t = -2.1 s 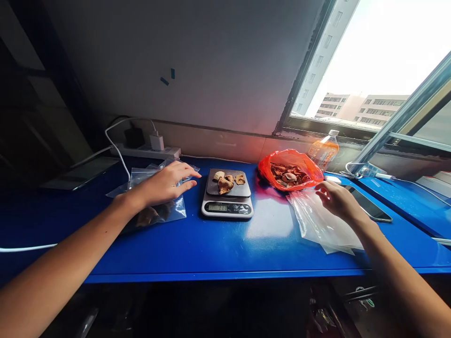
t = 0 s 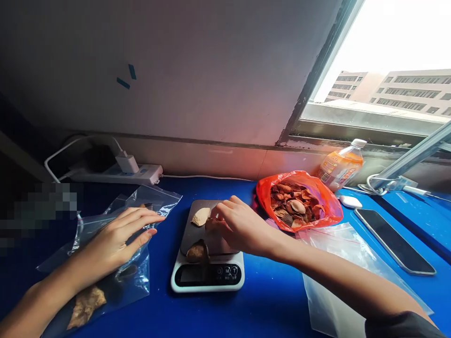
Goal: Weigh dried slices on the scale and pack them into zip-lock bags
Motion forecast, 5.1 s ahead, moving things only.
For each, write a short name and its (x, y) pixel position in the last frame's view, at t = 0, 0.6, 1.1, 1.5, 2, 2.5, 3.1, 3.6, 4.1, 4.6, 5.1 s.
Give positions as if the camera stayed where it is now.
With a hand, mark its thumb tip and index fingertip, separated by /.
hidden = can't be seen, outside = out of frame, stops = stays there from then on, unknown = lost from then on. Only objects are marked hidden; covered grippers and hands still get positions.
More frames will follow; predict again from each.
red plastic bag of dried slices: (298, 202) (298, 202) (298, 202) (300, 199) (292, 197) (295, 197) (295, 202) (288, 202) (295, 202) stops
large curled dried slice: (198, 253) (206, 254) (207, 240) hidden hidden hidden hidden hidden hidden hidden hidden
left hand: (152, 231)/(163, 219) (201, 253)/(213, 241) (209, 234)/(216, 225) (266, 215)/(269, 217) (252, 209)/(255, 214) (256, 209)/(252, 216) (259, 204)/(258, 209) unknown
right hand: (222, 225)/(215, 223) (293, 194)/(291, 194) (285, 193)/(281, 196) (277, 206)/(278, 203) (281, 189)/(281, 189) (273, 200)/(275, 203) (289, 213)/(288, 214) (310, 207)/(303, 206) (315, 231)/(311, 225) (311, 229)/(308, 232) (314, 222)/(315, 224)

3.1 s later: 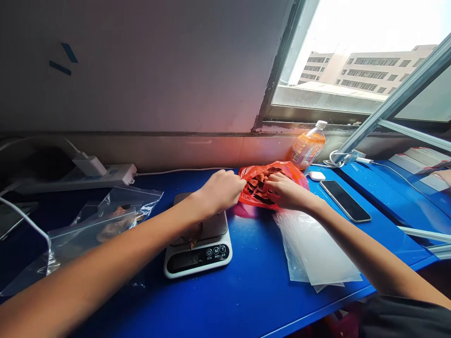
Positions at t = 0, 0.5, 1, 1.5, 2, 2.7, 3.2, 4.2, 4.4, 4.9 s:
dark flat dried slice: hidden hidden hidden (280, 193) (282, 193) (228, 221) (229, 208) hidden hidden hidden
right hand: (267, 194)/(267, 195) (284, 187)/(279, 186) (289, 206)/(286, 201) (286, 205)/(284, 207) (287, 198)/(288, 199) (236, 227)/(235, 231) (239, 216)/(236, 217) (286, 186)/(286, 186) (275, 197)/(274, 201) (279, 190)/(280, 195)

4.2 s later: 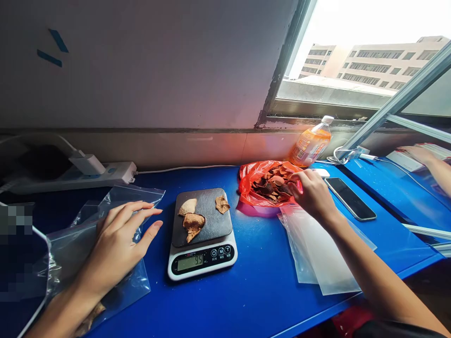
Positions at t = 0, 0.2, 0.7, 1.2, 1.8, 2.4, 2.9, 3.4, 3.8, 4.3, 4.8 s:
left hand: (159, 221)/(163, 214) (161, 223)/(164, 216) (162, 226)/(166, 218) (164, 228)/(167, 219) (167, 231)/(170, 223) (165, 229)/(168, 223) (163, 230)/(168, 224) (165, 228)/(168, 222) stops
right hand: (290, 184)/(290, 183) (279, 195)/(278, 199) (283, 188)/(283, 193) (284, 186)/(281, 183) (282, 188)/(281, 194) (262, 209)/(258, 208) (279, 215)/(269, 196) (309, 231)/(299, 215) (310, 223)/(306, 218) (307, 220)/(307, 221) (290, 195)/(289, 198)

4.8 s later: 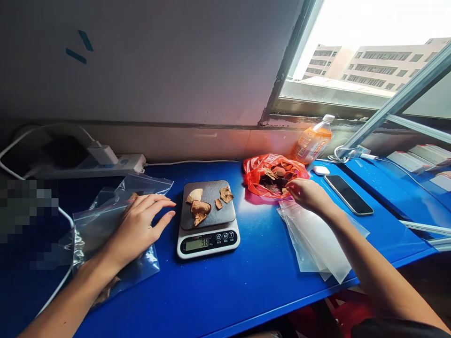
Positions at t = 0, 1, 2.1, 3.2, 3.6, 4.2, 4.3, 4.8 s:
red plastic bag of dried slices: (274, 177) (274, 177) (277, 170) (273, 170) (269, 168) stops
left hand: (173, 211)/(175, 208) (260, 181)/(265, 180) (250, 173)/(252, 178) (249, 163)/(256, 170) unknown
right hand: (291, 189)/(290, 192) (293, 187)/(288, 187) (263, 182)/(259, 175) (262, 179)/(264, 168) (261, 183)/(257, 182) stops

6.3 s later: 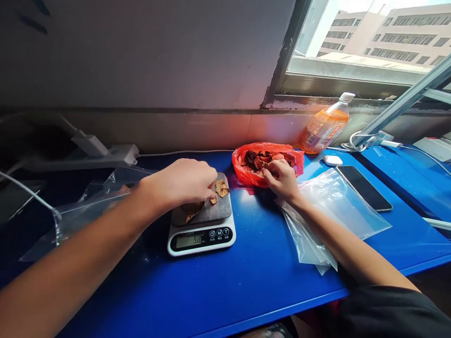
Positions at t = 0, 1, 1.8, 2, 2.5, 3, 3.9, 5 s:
small tan dried slice: (214, 199) (117, 171) hidden hidden hidden hidden hidden hidden
small dark dried slice: hidden (251, 186) (234, 194) (233, 197) (228, 201) (224, 202) (209, 201) (209, 201)
left hand: (210, 197)/(199, 198) (115, 182)/(128, 176) (142, 196)/(153, 200) (149, 200)/(159, 203) (154, 213)/(166, 201) (157, 207)/(167, 207) (156, 210)/(163, 195) (208, 210)/(206, 213)
right hand: (264, 171)/(267, 176) (251, 198)/(254, 203) (236, 205)/(236, 211) (236, 205)/(236, 213) (232, 212)/(233, 217) (224, 210)/(217, 209) (263, 193)/(262, 199) (224, 204)/(216, 211)

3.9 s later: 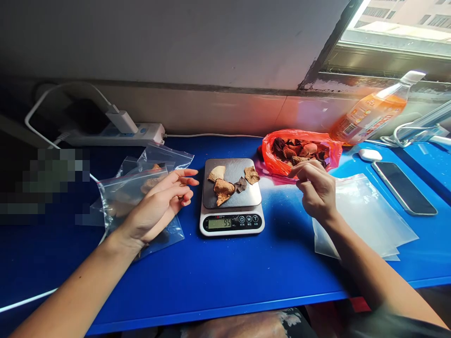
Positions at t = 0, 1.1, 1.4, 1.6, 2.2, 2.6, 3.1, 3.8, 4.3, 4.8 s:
clear zip-lock bag: (363, 216) (363, 216) (363, 216) (363, 216) (363, 216) (363, 216) (268, 262) (246, 270) (213, 267) (218, 268)
left hand: (191, 187)/(197, 174) (256, 192)/(251, 196) (260, 179)/(253, 173) (215, 177)/(214, 174) (192, 190)/(197, 192) (189, 197)/(197, 199) (242, 248)/(250, 239) (236, 231)/(234, 234) (241, 243)/(241, 242) (245, 247)/(242, 245)
right hand: (299, 180)/(298, 186) (273, 188)/(267, 195) (302, 162)/(292, 162) (323, 154)/(316, 150) (339, 188)/(334, 181) (336, 186)/(333, 174) (261, 219)/(267, 223) (273, 238)/(265, 242) (244, 264)/(252, 237) (247, 262)/(249, 238)

